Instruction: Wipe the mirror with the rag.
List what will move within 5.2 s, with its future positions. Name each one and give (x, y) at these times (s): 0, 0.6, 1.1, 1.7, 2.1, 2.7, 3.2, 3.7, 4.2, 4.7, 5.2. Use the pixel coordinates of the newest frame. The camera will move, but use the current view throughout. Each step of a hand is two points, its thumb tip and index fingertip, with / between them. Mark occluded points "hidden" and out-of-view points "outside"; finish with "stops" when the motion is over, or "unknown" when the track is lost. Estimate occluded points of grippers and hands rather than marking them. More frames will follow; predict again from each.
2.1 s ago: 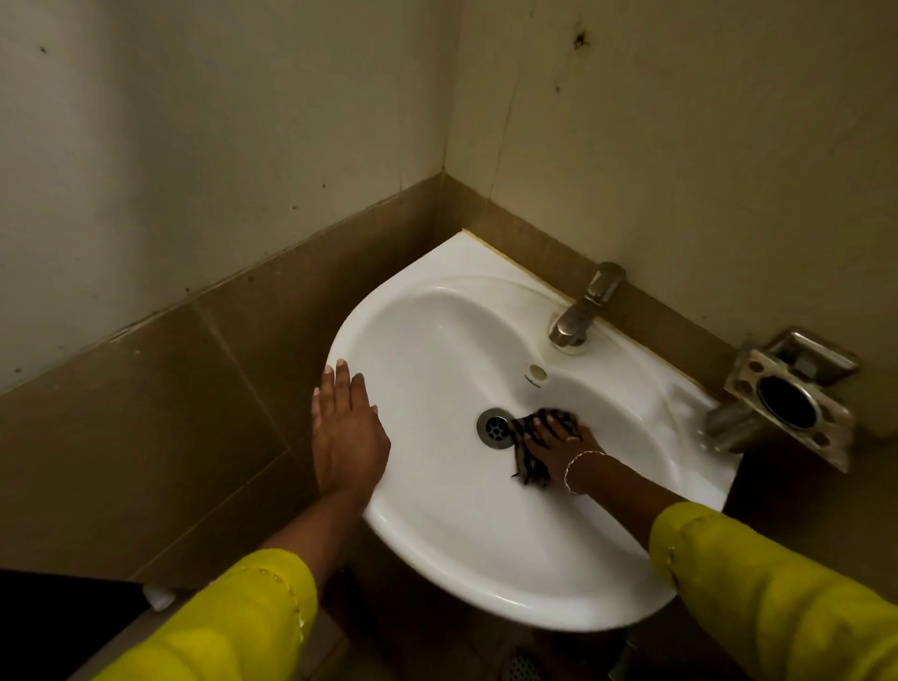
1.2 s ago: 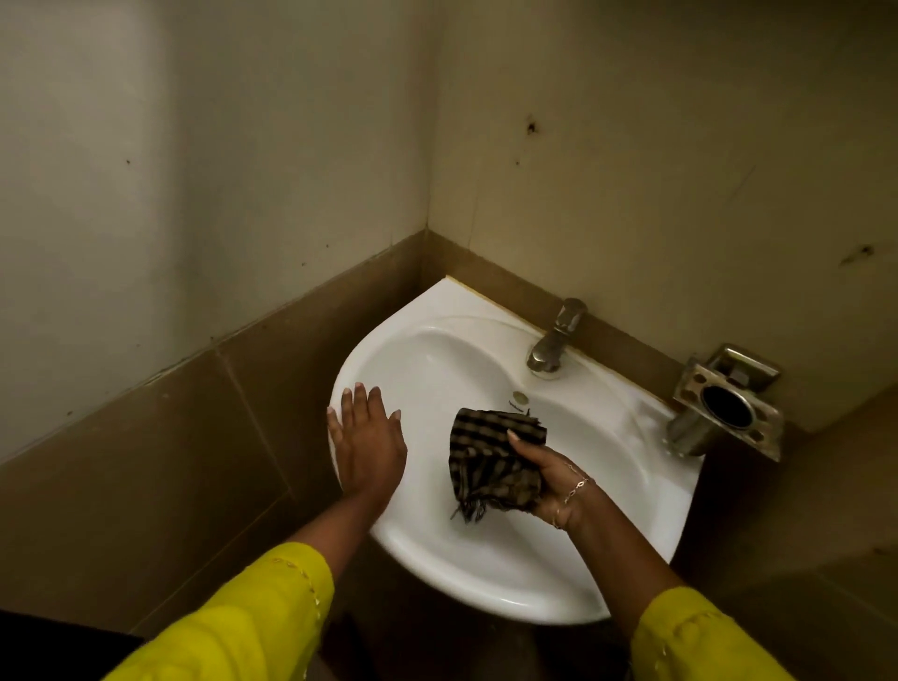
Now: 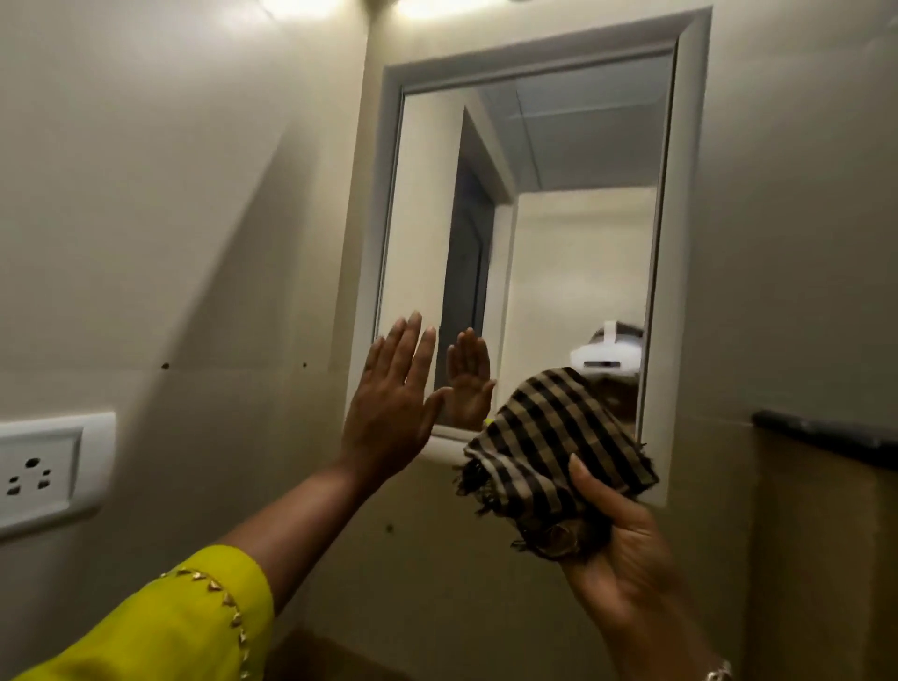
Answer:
black and beige checkered rag: (554, 458) (640, 193) (619, 103) (639, 110) (639, 105) (497, 119) (432, 127) (561, 128) (645, 111) (473, 135) (428, 153)
left hand: (451, 376)/(426, 325) (414, 243)/(405, 209) (397, 198)/(381, 173) (399, 214)/(369, 183) (384, 204)/(381, 228) (379, 201)/(391, 244) (380, 205)/(382, 247) (385, 203)/(387, 247) (388, 206)/(391, 244) (379, 240)/(387, 292) (369, 250)/(385, 290)
right hand: (595, 505)/(554, 423) (602, 202)/(635, 160) (551, 126)/(597, 81) (595, 113)/(621, 57) (595, 104)/(625, 49) (454, 117)/(478, 67) (393, 134)/(397, 89) (519, 142)/(525, 90) (594, 119)/(626, 63) (429, 140)/(444, 91) (390, 164)/(396, 118)

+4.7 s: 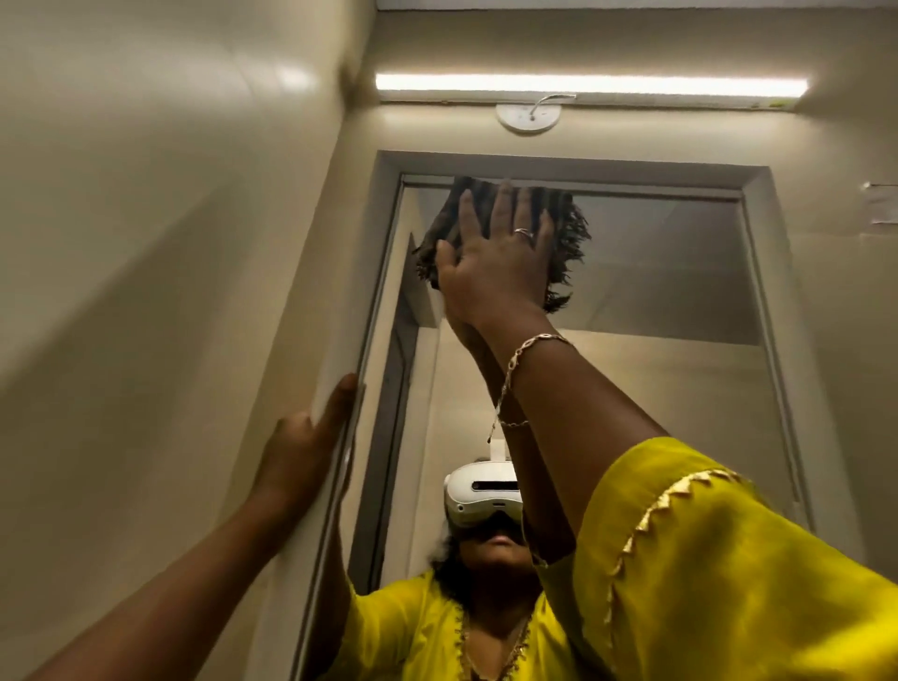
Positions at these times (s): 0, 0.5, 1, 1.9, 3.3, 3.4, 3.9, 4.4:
black and beige checkered rag: (502, 241) (438, 253) (597, 277) (661, 309) (583, 337) (618, 339) (729, 334) (601, 354)
left hand: (361, 369)/(350, 450) (355, 390)/(347, 447) (361, 376)/(347, 452) (344, 382)/(340, 450) stops
right hand: (444, 236)/(470, 183) (383, 258)/(398, 202) (541, 289)/(546, 228) (597, 304)/(629, 247) (526, 353)/(529, 283) (561, 353)/(564, 282) (666, 343)/(689, 279) (540, 353)/(573, 290)

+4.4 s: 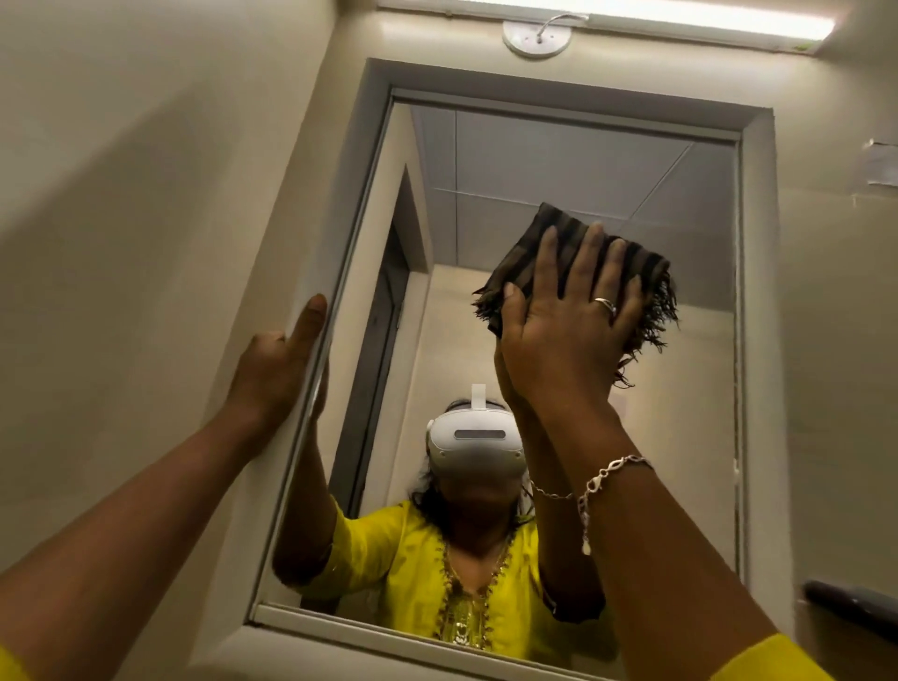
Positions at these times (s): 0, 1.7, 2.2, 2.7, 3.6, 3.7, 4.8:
black and beige checkered rag: (577, 288) (716, 313) (559, 317) (405, 290) (584, 353) (616, 357) (455, 351)
left hand: (322, 297)/(320, 364) (276, 295)/(290, 347) (289, 287)/(322, 354) (287, 285)/(325, 350) (289, 288)/(323, 364) (289, 286)/(322, 367) (289, 287)/(319, 357)
right hand: (517, 282)/(557, 222) (657, 322)/(675, 259) (497, 324)/(531, 266) (344, 300)/(369, 235) (529, 378)/(538, 305) (560, 378)/(568, 305) (392, 368)/(424, 302)

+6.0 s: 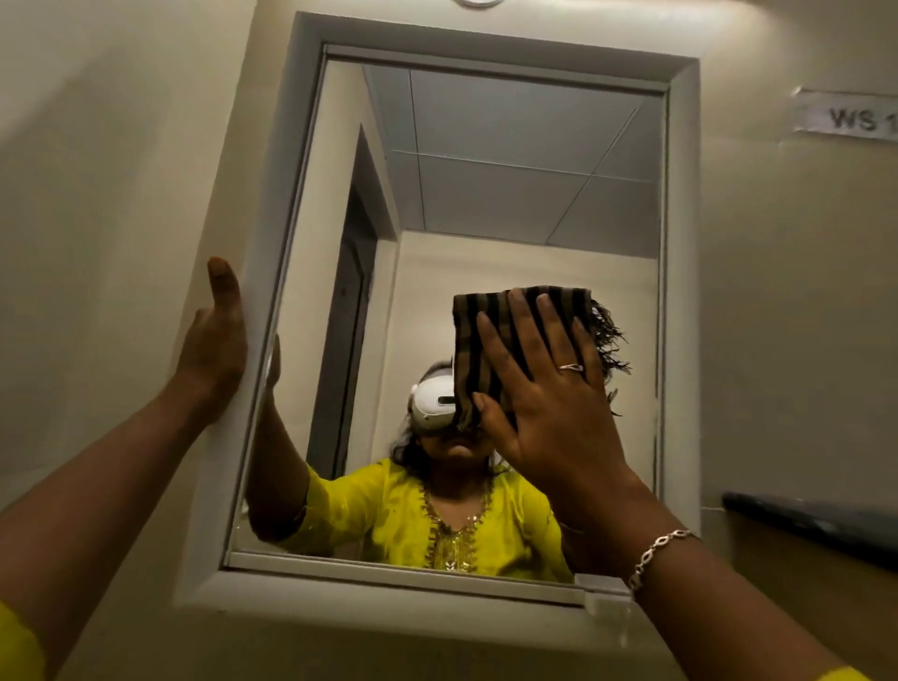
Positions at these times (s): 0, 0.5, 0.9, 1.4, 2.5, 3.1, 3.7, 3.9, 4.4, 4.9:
black and beige checkered rag: (530, 357) (640, 374) (534, 393) (342, 364) (586, 432) (534, 458) (320, 423) (311, 438) (442, 468) (632, 474)
left hand: (222, 258)/(277, 329) (217, 255)/(279, 298) (208, 342)/(267, 397) (213, 387)/(249, 455) (217, 392)/(237, 466) (213, 390)/(245, 441) (198, 392)/(247, 433) (181, 393)/(245, 428) (196, 389)/(239, 450) (190, 391)/(218, 391)
right hand: (482, 384)/(488, 313) (581, 390)/(611, 325) (465, 407)/(504, 342) (278, 389)/(303, 315) (536, 463)/(538, 387) (467, 473)/(504, 402) (261, 462)/(274, 381) (262, 491)/(260, 410) (405, 519)/(388, 444) (575, 492)/(594, 415)

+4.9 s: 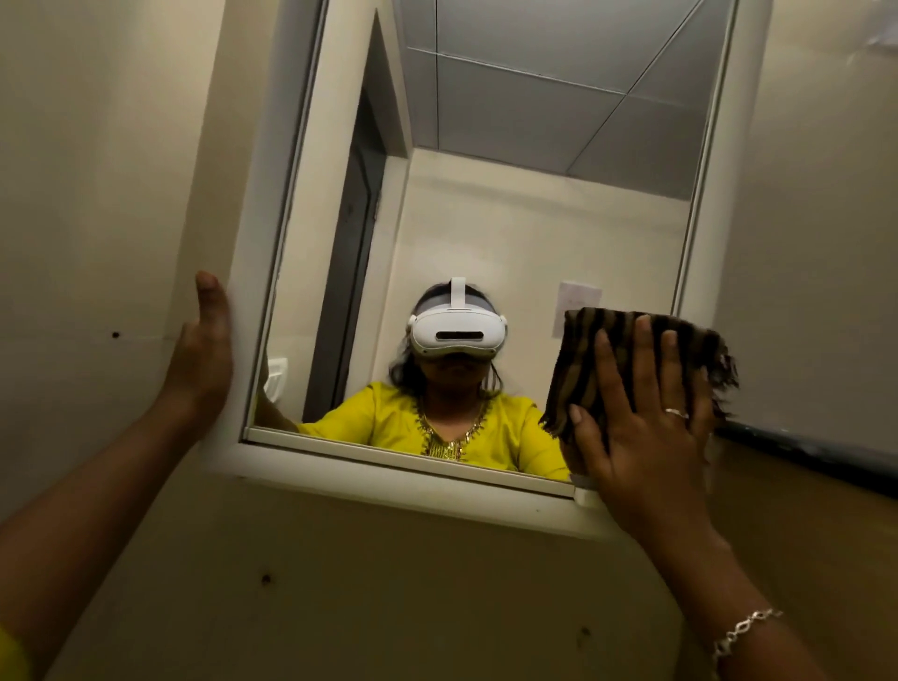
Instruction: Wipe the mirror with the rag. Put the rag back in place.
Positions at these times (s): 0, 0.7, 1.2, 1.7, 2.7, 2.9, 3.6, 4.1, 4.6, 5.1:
black and beige checkered rag: (637, 386) (431, 381) (321, 369) (408, 395) (617, 435) (620, 434) (695, 444) (713, 425) (812, 414) (674, 573)
left hand: (206, 270)/(231, 280) (210, 278)/(224, 277) (180, 262)/(236, 297) (195, 285)/(250, 287) (219, 283)/(222, 309) (411, 402)/(382, 335) (599, 571)/(602, 474) (604, 585)/(602, 479) (633, 502)/(613, 400) (613, 444)/(603, 430)
right hand: (579, 399)/(607, 330) (355, 404)/(389, 328) (298, 441)/(269, 381) (414, 450)/(355, 434) (620, 481)/(560, 463) (623, 485)/(564, 461) (695, 492)/(639, 485) (705, 467)/(668, 457) (825, 367)/(748, 325) (711, 551)/(638, 467)

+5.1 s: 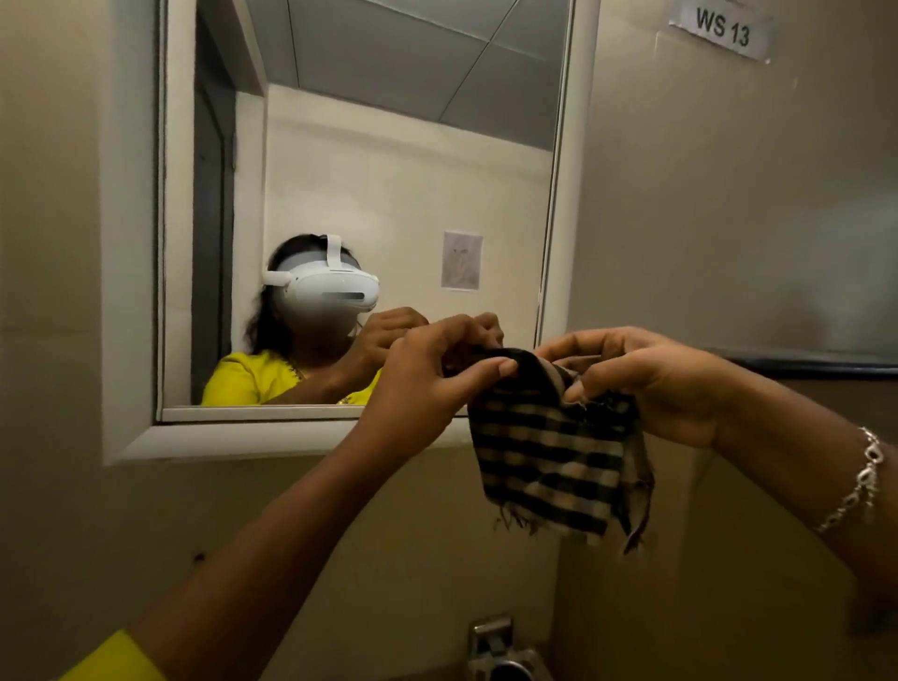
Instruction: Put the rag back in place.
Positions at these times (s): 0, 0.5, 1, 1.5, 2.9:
black and beige checkered rag: (558, 442) (564, 466) (791, 339) (698, 275) (730, 344)
left hand: (511, 362)/(503, 353) (583, 354)/(569, 352) (771, 304)/(716, 309) (677, 270)/(666, 267) (752, 358)/(717, 350)
right hand: (579, 419)/(529, 377) (593, 442)/(566, 426) (848, 307)/(772, 306) (733, 247)/(690, 234) (743, 344)/(716, 347)

